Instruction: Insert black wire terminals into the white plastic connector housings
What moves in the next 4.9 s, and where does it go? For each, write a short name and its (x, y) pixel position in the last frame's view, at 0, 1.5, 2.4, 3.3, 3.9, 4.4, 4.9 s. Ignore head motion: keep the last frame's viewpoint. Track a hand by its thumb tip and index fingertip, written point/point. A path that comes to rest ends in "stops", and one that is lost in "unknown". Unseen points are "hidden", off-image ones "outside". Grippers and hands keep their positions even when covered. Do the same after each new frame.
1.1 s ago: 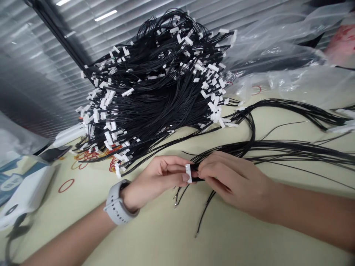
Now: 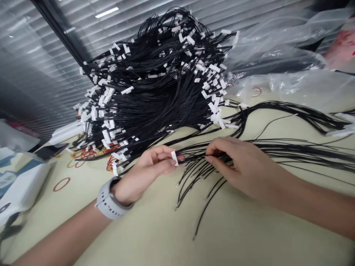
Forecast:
white plastic connector housing: (175, 158) (174, 158) (174, 158) (184, 168) (185, 164) (173, 153) (172, 154)
bunch of black wires with metal terminals: (252, 152) (248, 152) (246, 151) (258, 153) (262, 153) (257, 152) (251, 153)
left hand: (179, 159)/(179, 153) (177, 158)/(178, 150) (177, 158)/(178, 149) (189, 173)/(193, 164) (189, 166)/(191, 158) (177, 154)/(177, 149) (176, 154)/(177, 150)
right hand: (211, 156)/(211, 161) (211, 155)/(207, 161) (210, 164)/(207, 171) (203, 165)/(202, 172) (205, 164)/(203, 159) (217, 141)/(209, 137) (221, 124)/(220, 128)

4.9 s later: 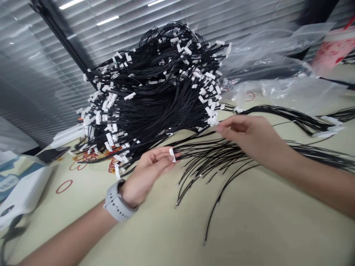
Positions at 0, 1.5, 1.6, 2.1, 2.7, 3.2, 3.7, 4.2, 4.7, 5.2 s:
white plastic connector housing: (172, 155) (182, 164) (182, 164) (184, 167) (175, 157) (177, 161) (183, 167) (185, 169) (180, 162) (180, 162)
bunch of black wires with metal terminals: (244, 153) (250, 152) (250, 152) (250, 153) (253, 152) (251, 151) (248, 152) (250, 152) stops
left hand: (176, 155)/(176, 151) (185, 164)/(187, 156) (185, 164)/(187, 156) (188, 170)/(192, 161) (179, 161)/(180, 152) (180, 162)/(181, 154) (187, 169)/(188, 161) (190, 174)/(191, 167) (184, 164)/(186, 158) (185, 163)/(188, 156)
right hand: (217, 126)/(216, 131) (202, 160)/(201, 168) (203, 161)/(202, 168) (202, 165)/(200, 174) (204, 173)/(201, 179) (203, 161)/(201, 167) (201, 166)/(203, 173) (199, 169)/(199, 177) (201, 164)/(195, 166) (205, 160)/(188, 155)

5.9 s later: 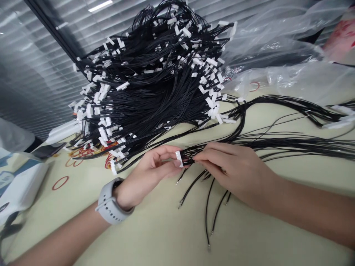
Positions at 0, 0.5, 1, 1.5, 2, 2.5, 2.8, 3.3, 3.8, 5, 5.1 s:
white plastic connector housing: (179, 159) (180, 160) (181, 160) (175, 155) (179, 158) (182, 162) (178, 155) (178, 157) (182, 161) (171, 144) (167, 138)
bunch of black wires with metal terminals: (256, 146) (258, 146) (260, 147) (265, 148) (263, 147) (261, 149) (258, 148) (259, 149) (258, 149) (305, 152) (300, 151)
left hand: (182, 161)/(185, 151) (184, 163)/(186, 154) (185, 162)/(187, 152) (179, 155)/(179, 147) (184, 160)/(184, 151) (188, 164)/(189, 155) (182, 156)/(183, 148) (183, 158)/(185, 148) (187, 163)/(189, 154) (171, 144)/(178, 140) (172, 140)/(172, 144)
right hand: (205, 158)/(195, 162) (204, 161)/(192, 162) (200, 162)/(190, 166) (209, 166)/(213, 174) (202, 159)/(202, 166) (199, 161)/(198, 170) (202, 156)/(195, 161) (206, 156)/(183, 144) (203, 161)/(190, 155) (200, 191)/(184, 197) unknown

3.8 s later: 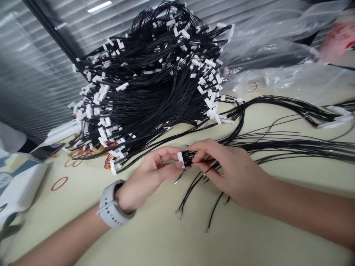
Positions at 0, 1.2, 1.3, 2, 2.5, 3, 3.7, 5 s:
white plastic connector housing: (181, 160) (170, 144) (166, 138) (169, 158) (167, 156) (167, 156) (166, 156) (179, 164)
bunch of black wires with metal terminals: (255, 148) (300, 151) (295, 149) (267, 142) (250, 143) (247, 147) (246, 146) (256, 151)
left hand: (186, 162)/(188, 153) (170, 143)/(177, 140) (172, 140)/(171, 144) (174, 155)/(171, 168) (170, 154)/(169, 166) (170, 154)/(169, 166) (170, 154)/(169, 165) (182, 163)/(183, 175)
right hand: (202, 161)/(189, 154) (199, 190)/(183, 196) unknown

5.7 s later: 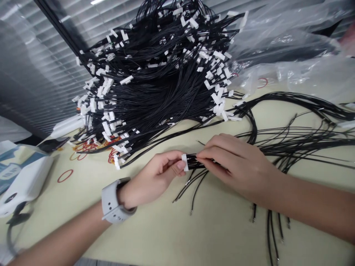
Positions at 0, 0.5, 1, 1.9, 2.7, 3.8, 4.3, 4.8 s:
white plastic connector housing: (185, 163) (186, 164) (186, 165) (183, 158) (171, 149) (177, 155) stops
bunch of black wires with metal terminals: (271, 149) (272, 149) (272, 150) (302, 145) (270, 140) (263, 139) (266, 139) (266, 140)
left hand: (188, 161)/(187, 174) (189, 163)/(189, 174) (188, 162)/(189, 176) (187, 156)/(187, 167) (177, 147)/(173, 157) (181, 154)/(183, 161) (182, 156)/(184, 162) (183, 156)/(185, 163)
right hand: (203, 157)/(201, 163) (204, 159)/(201, 163) (207, 162)/(201, 167) (222, 149)/(213, 152) (223, 153)/(214, 160) (207, 153)/(208, 161) (208, 154)/(208, 161) (209, 155)/(209, 163)

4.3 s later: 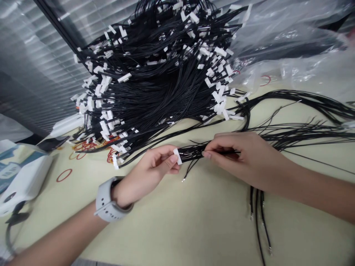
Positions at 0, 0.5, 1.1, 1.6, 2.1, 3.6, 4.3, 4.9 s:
white plastic connector housing: (177, 157) (178, 157) (179, 159) (182, 165) (185, 172) (182, 160) (185, 166) (175, 152)
bunch of black wires with metal terminals: (269, 140) (270, 140) (271, 141) (273, 142) (275, 145) (276, 143) (273, 144) (271, 140)
left hand: (181, 156)/(184, 163) (182, 156)/(184, 164) (185, 158)/(185, 170) (187, 163)/(187, 175) (192, 170)/(189, 181) (186, 160)/(187, 170) (190, 166)/(190, 172) (181, 151)/(180, 159)
right hand: (208, 154)/(208, 162) (209, 156)/(209, 164) (208, 158)/(206, 165) (208, 160)/(204, 166) (205, 164)/(203, 172) (204, 159)/(204, 166) (204, 161)/(203, 169) (216, 161)/(205, 163)

